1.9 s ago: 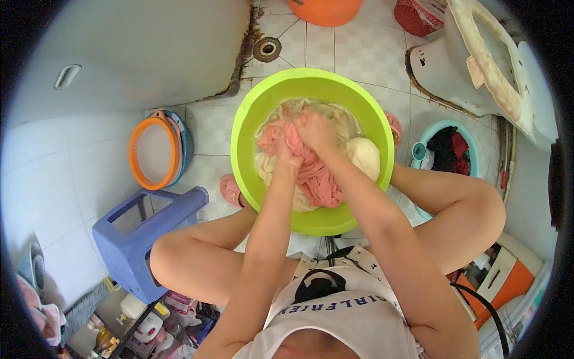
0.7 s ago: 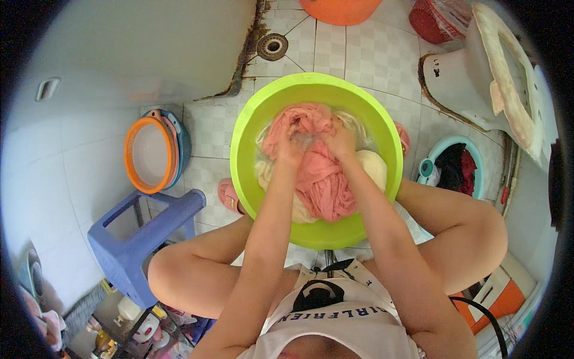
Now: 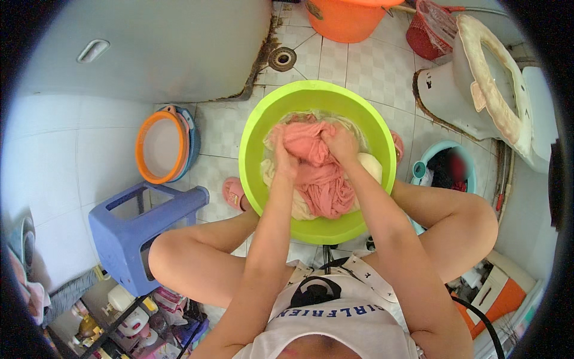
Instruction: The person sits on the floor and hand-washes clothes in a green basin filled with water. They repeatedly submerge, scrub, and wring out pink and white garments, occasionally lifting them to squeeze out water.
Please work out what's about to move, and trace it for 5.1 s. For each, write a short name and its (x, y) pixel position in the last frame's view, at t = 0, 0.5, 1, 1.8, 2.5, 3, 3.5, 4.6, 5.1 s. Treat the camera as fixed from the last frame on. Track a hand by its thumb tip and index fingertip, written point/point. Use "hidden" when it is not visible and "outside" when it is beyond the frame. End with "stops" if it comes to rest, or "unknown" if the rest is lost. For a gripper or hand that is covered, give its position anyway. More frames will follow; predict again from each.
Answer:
pink garment: (317, 167) (319, 168) (309, 165) (312, 172) (297, 176) (304, 168) (318, 160) (309, 153) (316, 155)
left hand: (285, 129)/(295, 129) (310, 142)/(306, 145) (303, 113)/(311, 119) (279, 141)/(307, 135) (253, 158)/(271, 134) (259, 150)/(275, 142) (285, 135)/(288, 131) (302, 125)/(314, 127) (297, 132)/(303, 135)
right hand: (322, 134)/(332, 129) (331, 140)/(335, 138) (311, 149)/(313, 138) (305, 174)/(299, 157) (293, 166)/(293, 139) (317, 157)/(310, 157) (338, 137)/(346, 118) (311, 144)/(317, 139) (335, 141)/(344, 129)

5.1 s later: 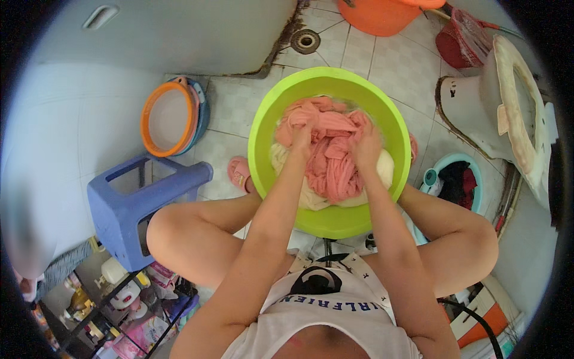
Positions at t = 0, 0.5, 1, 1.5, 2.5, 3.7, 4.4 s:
pink garment: (328, 146) (322, 150) (322, 146) (308, 138) (329, 145) (334, 162) (318, 147)
left hand: (312, 119)/(318, 123) (327, 126)/(321, 129) (313, 111)/(327, 112) (260, 107)/(283, 96) (307, 165)/(324, 160) (316, 154)/(331, 161) (279, 123)/(286, 107)
right hand: (350, 136)/(361, 124) (340, 127)/(345, 123) (331, 127)/(333, 124) (321, 163)/(330, 149) (333, 143)/(321, 140) (322, 167)/(317, 155) (346, 135)/(350, 119)

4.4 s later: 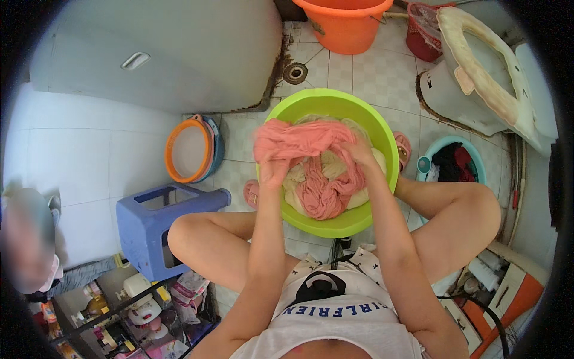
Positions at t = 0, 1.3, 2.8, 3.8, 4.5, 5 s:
pink garment: (312, 158) (317, 162) (319, 160) (328, 176) (316, 159) (321, 167)
left hand: (274, 142)/(279, 129) (317, 137)/(329, 133) (325, 143)/(336, 141) (331, 155)/(330, 151) (318, 150)/(331, 150) (310, 149)/(320, 144)
right hand: (335, 144)/(336, 130) (316, 143)/(325, 141) (328, 146)/(335, 147) (337, 151)/(343, 144) (323, 165)/(334, 164) (319, 173)/(322, 155)

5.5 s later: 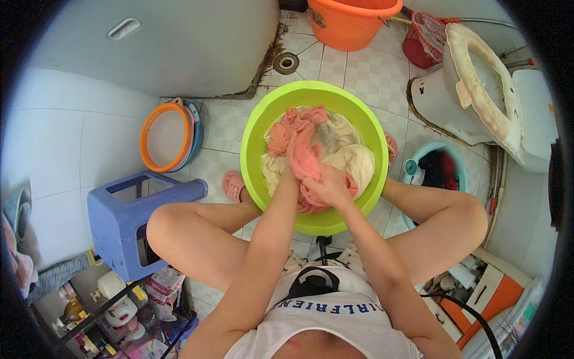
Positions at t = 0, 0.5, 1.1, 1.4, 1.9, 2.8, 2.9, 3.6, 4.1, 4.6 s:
pink garment: (305, 157) (315, 157) (317, 170) (317, 164) (309, 156) (311, 164) (315, 162) (307, 151) (311, 160) (306, 159)
left hand: (300, 134)/(310, 130) (288, 133)/(298, 132) (318, 144)/(317, 145) (309, 131)/(313, 129) (314, 136)/(315, 135) (313, 139)/(311, 142) (314, 134)/(316, 136) (318, 146)/(324, 145) (307, 150)/(313, 144) (301, 148)/(311, 144)
right hand: (308, 175)/(312, 162) (330, 141)/(340, 132) (332, 136)/(332, 127) (326, 137)/(326, 132) (313, 142)/(320, 137) (325, 133)/(328, 133) (323, 132)/(327, 131) (311, 152)/(317, 157) (315, 164)/(319, 155) (304, 175)/(310, 166)

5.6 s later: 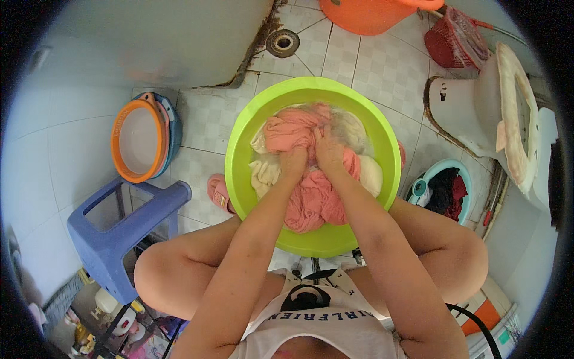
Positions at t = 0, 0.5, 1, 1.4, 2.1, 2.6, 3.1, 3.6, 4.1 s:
left hand: (304, 150)/(302, 147) (302, 136)/(307, 134) (305, 153)/(315, 150) (307, 148)/(299, 139) (315, 144)/(312, 142) (310, 149)/(320, 143) (293, 144)/(305, 135) (304, 144)/(288, 126) (305, 141)/(302, 131)
right hand: (322, 142)/(319, 126) (324, 148)/(321, 134) (309, 177)/(322, 164) (334, 156)/(338, 135) (327, 129)/(329, 120) (317, 166)/(327, 169) (304, 185)/(308, 152) (339, 151)/(336, 127) (330, 135)/(332, 125)

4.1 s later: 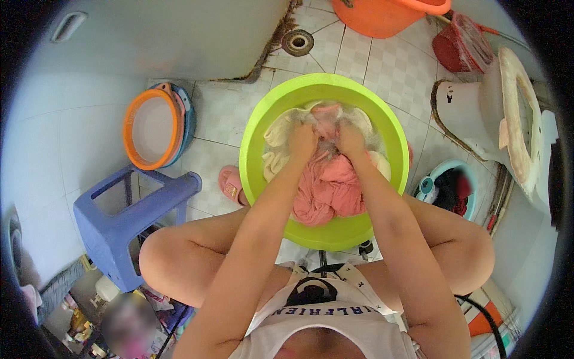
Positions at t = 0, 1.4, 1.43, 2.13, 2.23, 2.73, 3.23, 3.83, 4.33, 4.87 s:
left hand: (316, 138)/(313, 129) (314, 137)/(309, 124) (313, 136)/(310, 124) (320, 119)/(331, 122) (317, 124)/(328, 123) (316, 133)/(304, 124) (304, 117)/(310, 118) (312, 126)/(318, 128) (308, 134)/(305, 125) (305, 106)/(321, 114)
right hand: (340, 133)/(342, 124) (335, 142)/(339, 117) (335, 141)/(339, 117) (311, 141)/(320, 137) (309, 141)/(319, 139) (338, 146)/(332, 130) (328, 126)/(326, 122) (318, 131)/(323, 137) (327, 136)/(331, 119) (303, 143)/(310, 143)

